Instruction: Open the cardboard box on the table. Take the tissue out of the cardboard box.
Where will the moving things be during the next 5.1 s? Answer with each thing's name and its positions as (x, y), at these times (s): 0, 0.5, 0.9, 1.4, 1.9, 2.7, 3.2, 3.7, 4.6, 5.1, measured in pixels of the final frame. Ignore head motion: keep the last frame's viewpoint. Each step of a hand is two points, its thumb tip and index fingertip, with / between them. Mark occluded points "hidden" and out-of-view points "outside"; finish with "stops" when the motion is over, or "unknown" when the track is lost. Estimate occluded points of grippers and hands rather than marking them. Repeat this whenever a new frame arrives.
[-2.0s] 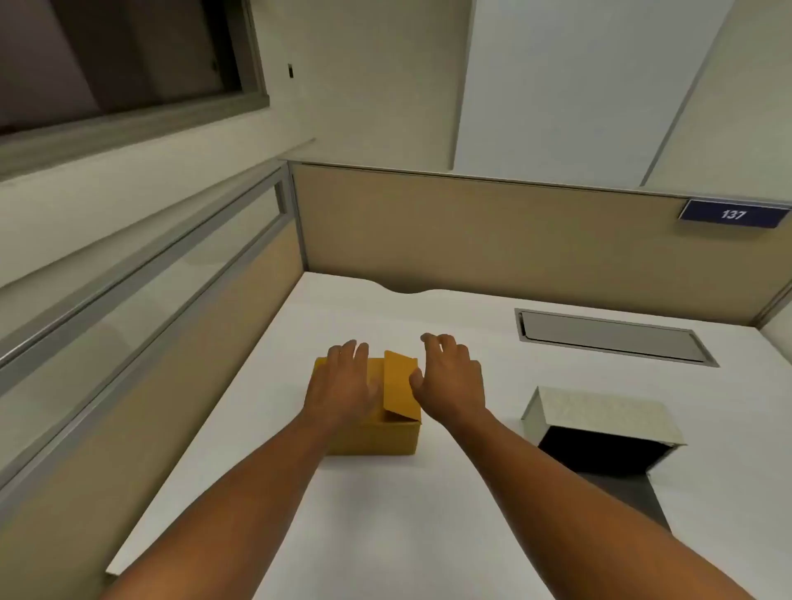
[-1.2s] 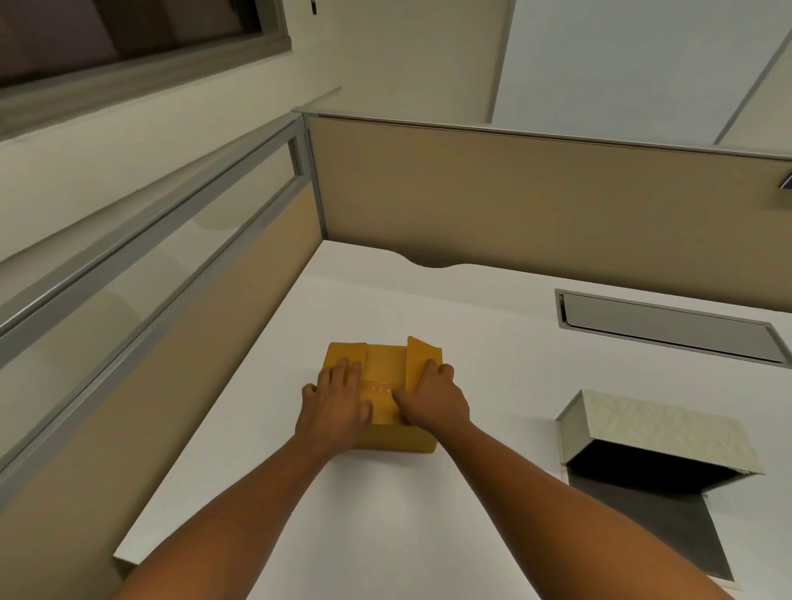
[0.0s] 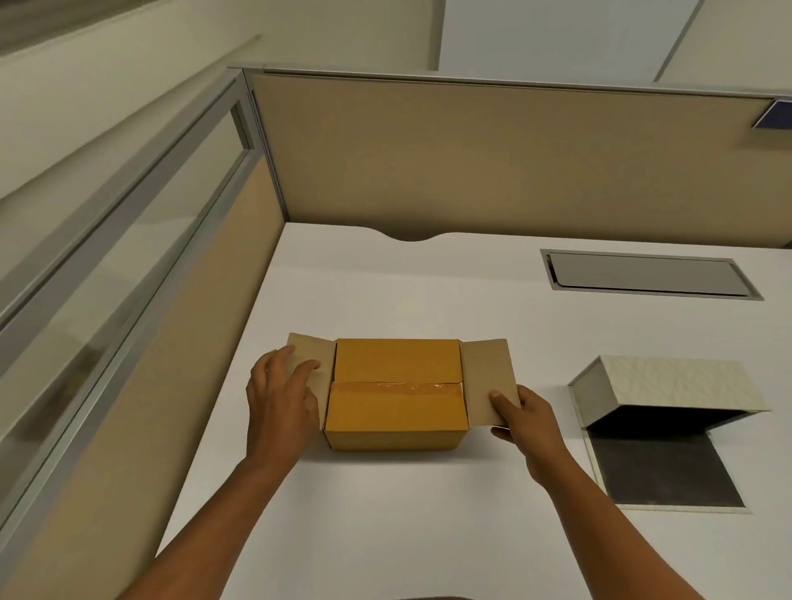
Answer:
left hand: (301, 401)/(313, 371) (372, 408)/(351, 368) (379, 419)/(351, 364) (379, 420)/(365, 374) (385, 453)/(383, 437) (408, 362)/(402, 318) (401, 352)/(394, 318) (408, 371)/(395, 355) (417, 389)/(393, 370) (418, 404)/(393, 385)
right hand: (494, 390)/(494, 388) (488, 396)/(513, 369) (486, 394)/(506, 358) (489, 393)/(503, 360) (486, 412)/(464, 408) (448, 460)/(433, 457) (450, 461)/(436, 459) (450, 457)/(434, 455) (447, 450)/(432, 449) (446, 448)/(431, 446)

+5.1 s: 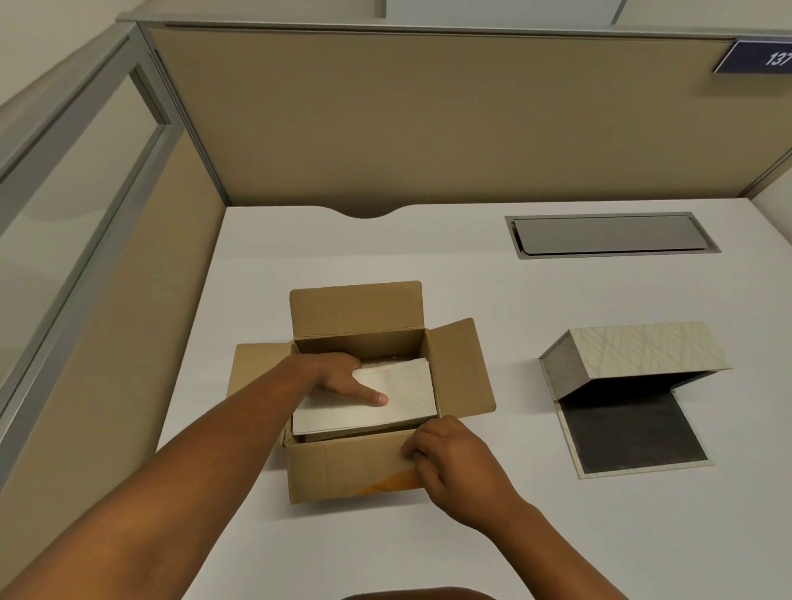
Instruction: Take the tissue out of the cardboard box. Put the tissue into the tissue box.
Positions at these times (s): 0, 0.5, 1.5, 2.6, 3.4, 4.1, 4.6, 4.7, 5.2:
stack of white tissues: (365, 400) (364, 407) (355, 402) (362, 376) (483, 389) (516, 444) (594, 520) (620, 514) (713, 446)
left hand: (386, 400)/(360, 378) (390, 409)/(365, 389) (378, 401)/(367, 386) (383, 358)/(368, 351) (470, 355)/(426, 354) (509, 380)/(479, 405) (597, 453)/(545, 462) (604, 436)/(566, 455) (596, 371)/(605, 403)
right hand: (416, 450)/(401, 448) (419, 450)/(404, 448) (385, 479)/(384, 428) (379, 481)/(388, 426) (538, 333)/(480, 337) (565, 360)/(525, 356) (626, 450)/(610, 444) (650, 455)/(625, 448) (725, 417)/(693, 413)

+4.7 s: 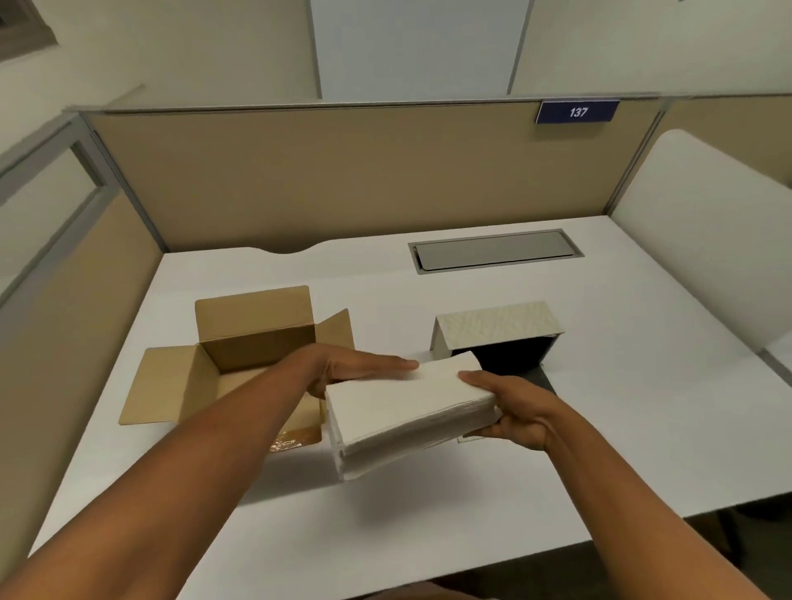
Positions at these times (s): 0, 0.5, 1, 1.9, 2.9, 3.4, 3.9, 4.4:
stack of white tissues: (410, 412) (500, 374) (529, 385) (527, 379) (545, 378) (557, 388) (528, 378) (521, 381)
left hand: (414, 367)/(403, 395) (431, 332)/(455, 364) (495, 351)/(472, 362) (511, 418)/(462, 360) (529, 409)/(502, 362) (534, 407)/(523, 360) (506, 392)/(473, 359) (462, 362)/(454, 382)
right hand: (458, 382)/(456, 388) (536, 359)/(524, 364) (557, 385)/(544, 363) (574, 347)/(549, 346) (594, 347)/(561, 349) (598, 333)/(557, 344) (583, 342)/(544, 360) (550, 366)/(552, 389)

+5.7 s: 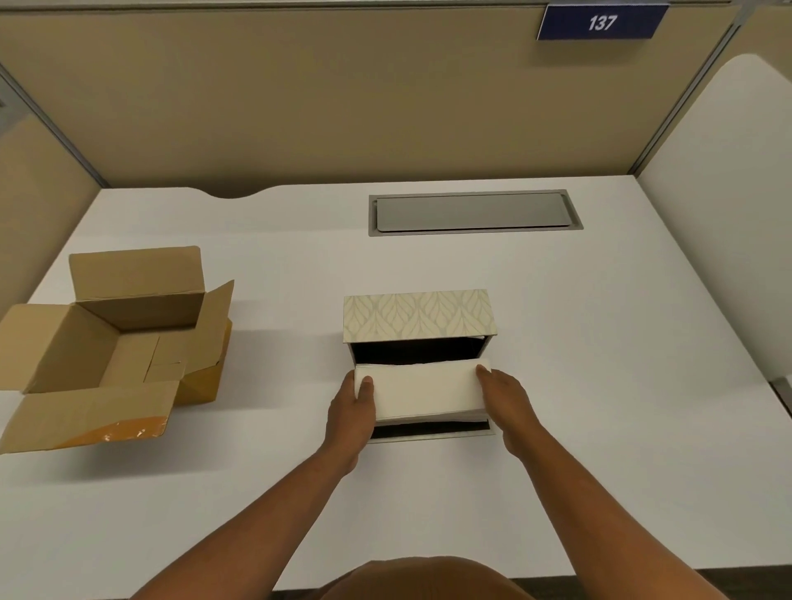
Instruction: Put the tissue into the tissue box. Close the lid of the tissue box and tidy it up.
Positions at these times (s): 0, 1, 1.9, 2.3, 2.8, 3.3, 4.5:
stack of white tissues: (422, 392) (424, 395) (424, 395) (425, 404) (431, 419) stops
cream patterned tissue box: (418, 334) (420, 333) (421, 346) (421, 360) (424, 366) (426, 373) (428, 376)
left hand: (364, 376)/(360, 366) (348, 316)/(339, 311) (436, 450)/(437, 433) (414, 432)/(438, 414) (330, 405)/(335, 410) (385, 424)/(346, 347) (394, 428)/(380, 363)
right hand: (484, 366)/(476, 373) (488, 311)/(486, 320) (492, 342)/(487, 343) (497, 360)/(490, 354) (500, 374)/(490, 364) (500, 388)/(489, 375) (486, 425)/(492, 373)

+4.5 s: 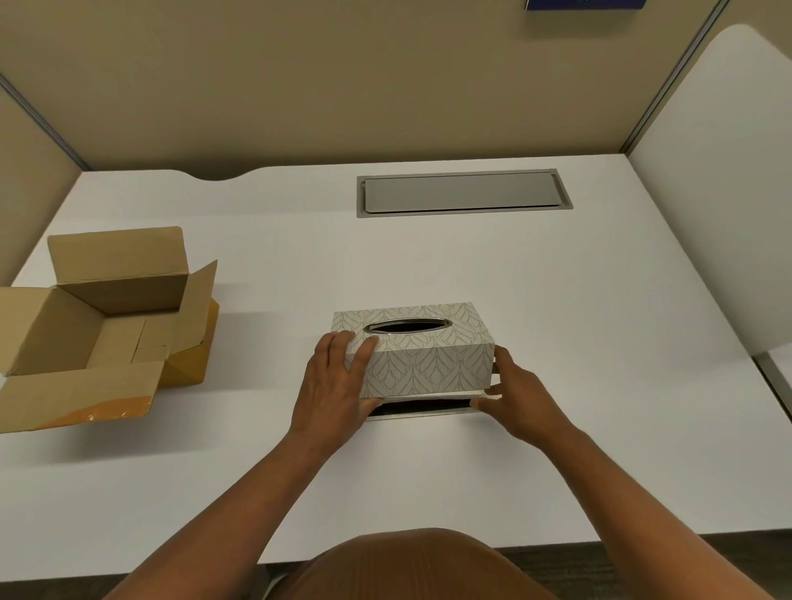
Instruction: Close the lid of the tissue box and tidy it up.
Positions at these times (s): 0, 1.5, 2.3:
cream patterned tissue box: (415, 354) (411, 371) (403, 354)
left hand: (381, 406)/(366, 341) (371, 411)/(366, 393) (349, 346)/(346, 342)
right hand: (472, 401)/(478, 350) (472, 381)/(478, 378) (463, 359)/(464, 360)

